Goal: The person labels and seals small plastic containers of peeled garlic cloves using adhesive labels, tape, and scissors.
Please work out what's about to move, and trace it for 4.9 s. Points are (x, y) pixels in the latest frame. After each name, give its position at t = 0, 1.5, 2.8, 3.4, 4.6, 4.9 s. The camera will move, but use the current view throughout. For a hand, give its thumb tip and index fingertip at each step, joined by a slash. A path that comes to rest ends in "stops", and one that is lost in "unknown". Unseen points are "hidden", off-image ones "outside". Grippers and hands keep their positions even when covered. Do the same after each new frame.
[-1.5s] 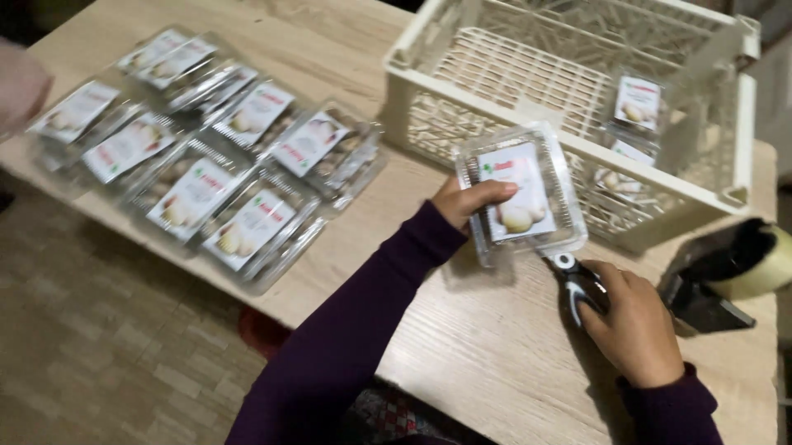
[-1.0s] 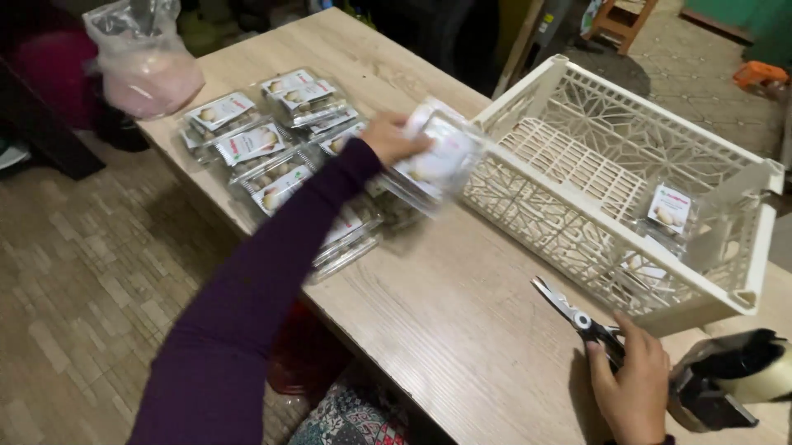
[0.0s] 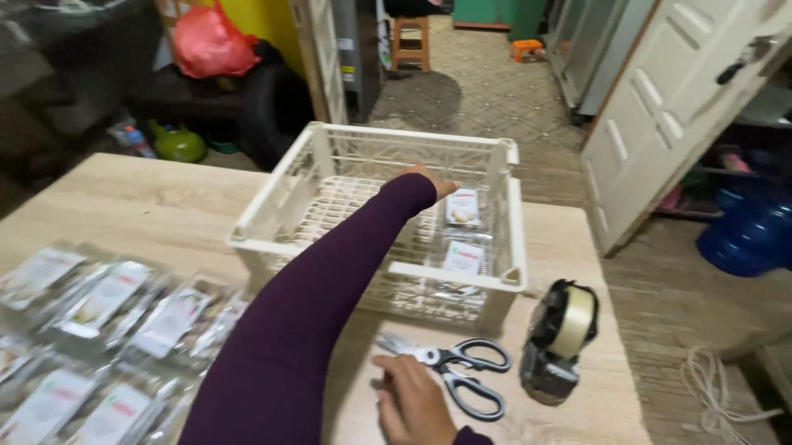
clear labeled garlic container: (463, 208) (463, 208) (397, 373) (399, 382) stops
left hand: (461, 184)/(417, 168) (331, 376)/(321, 320) (375, 353)/(370, 328) stops
right hand: (385, 391)/(374, 363) (433, 404)/(423, 389) (422, 393)/(421, 369) (418, 390)/(414, 374) (436, 376)/(440, 358) (424, 385)/(433, 357)

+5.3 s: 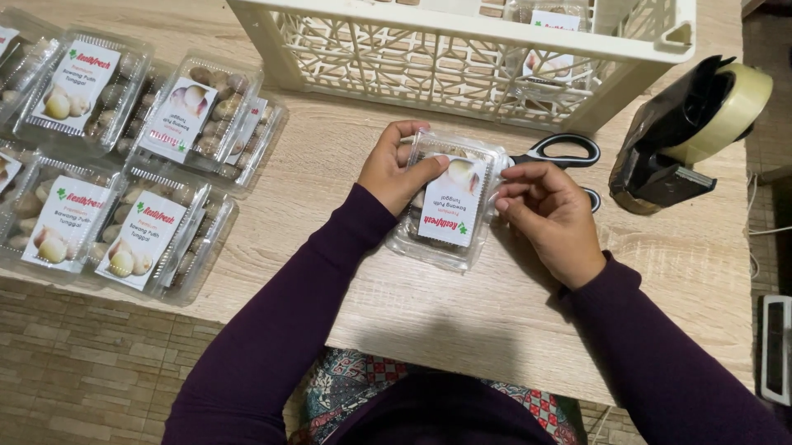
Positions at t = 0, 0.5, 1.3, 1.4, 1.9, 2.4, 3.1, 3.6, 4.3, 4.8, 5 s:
clear labeled garlic container: (450, 198) (448, 194) (431, 171) (430, 172) (433, 169) (431, 168) (439, 178) (440, 182) (437, 196) stops
left hand: (447, 162)/(429, 131) (439, 158)/(424, 131) (410, 140)/(386, 115) (410, 140)/(386, 116) (412, 136)/(388, 116) (413, 136)/(391, 114) (424, 146)/(409, 122) (421, 148)/(409, 124) (430, 161)/(395, 102) (463, 221)/(464, 157) (462, 222)/(465, 157)
right hand: (498, 203)/(506, 174) (482, 217)/(491, 176) (491, 233)/(491, 223) (492, 231)/(490, 224) (486, 224)/(489, 222) (490, 221)/(488, 212) (486, 210)/(492, 183) (486, 212)/(480, 201) (477, 218)/(478, 191) (479, 202)/(479, 189) (474, 202)/(477, 191)

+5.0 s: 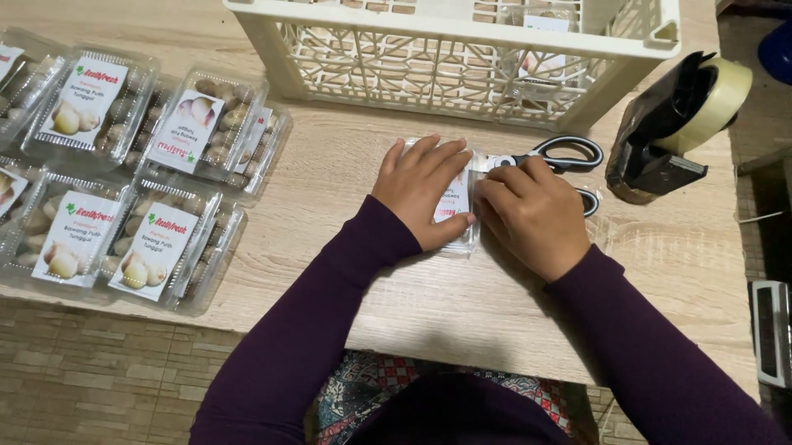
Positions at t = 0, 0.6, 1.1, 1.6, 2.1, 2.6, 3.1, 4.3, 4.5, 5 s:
clear labeled garlic container: (441, 195) (437, 201) (435, 201) (435, 203) (435, 203) (436, 209) (428, 203) (408, 155) (426, 161) (420, 158)
left hand: (469, 220)/(469, 157) (461, 225)/(471, 163) (460, 227)/(470, 163) (459, 226)/(468, 164) (460, 226)/(470, 164) (460, 243)/(475, 176) (454, 238)/(466, 166) (414, 180)/(403, 182) (447, 210)/(440, 190) (453, 173)/(449, 158)
right hand: (481, 200)/(483, 189) (477, 216)/(473, 195) (475, 217)/(473, 197) (474, 216)/(473, 197) (476, 208)/(473, 202) (475, 214)/(476, 214) (464, 201)/(476, 182) (475, 169)/(470, 167) (495, 168)/(485, 167) outside

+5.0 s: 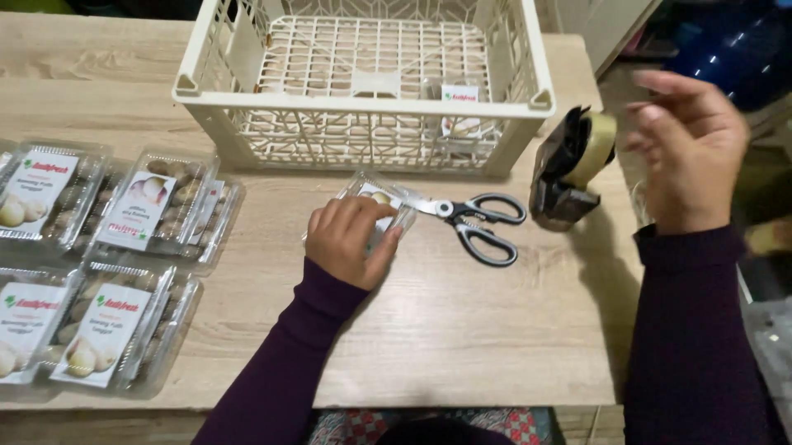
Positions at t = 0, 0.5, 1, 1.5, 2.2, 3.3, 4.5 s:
clear labeled garlic container: (365, 215) (360, 213) (361, 210) (359, 227) (361, 232) (378, 244) (384, 253)
left hand: (396, 226)/(391, 213) (395, 218)/(393, 214) (396, 218)/(393, 214) (361, 199)/(358, 199) (362, 211)/(354, 193) (375, 240)/(355, 193) (379, 256)/(375, 213)
right hand: (645, 110)/(653, 83) (622, 89)/(624, 86) (582, 102)/(580, 77) (565, 115)/(558, 110) (583, 94)/(586, 82) (726, 97)/(703, 127) (447, 247)/(440, 238)

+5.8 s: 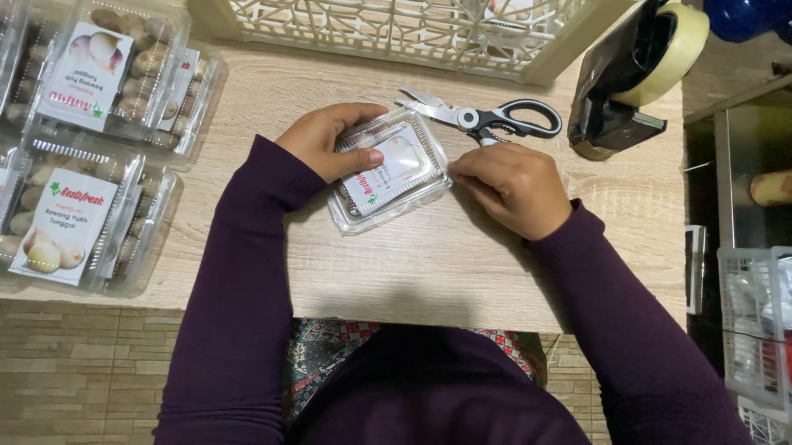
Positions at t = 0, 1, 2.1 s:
left hand: (386, 159)/(388, 114) (381, 160)/(385, 113) (299, 137)/(333, 118)
right hand: (459, 173)/(451, 173) (442, 137)/(432, 121) (437, 153)/(432, 121)

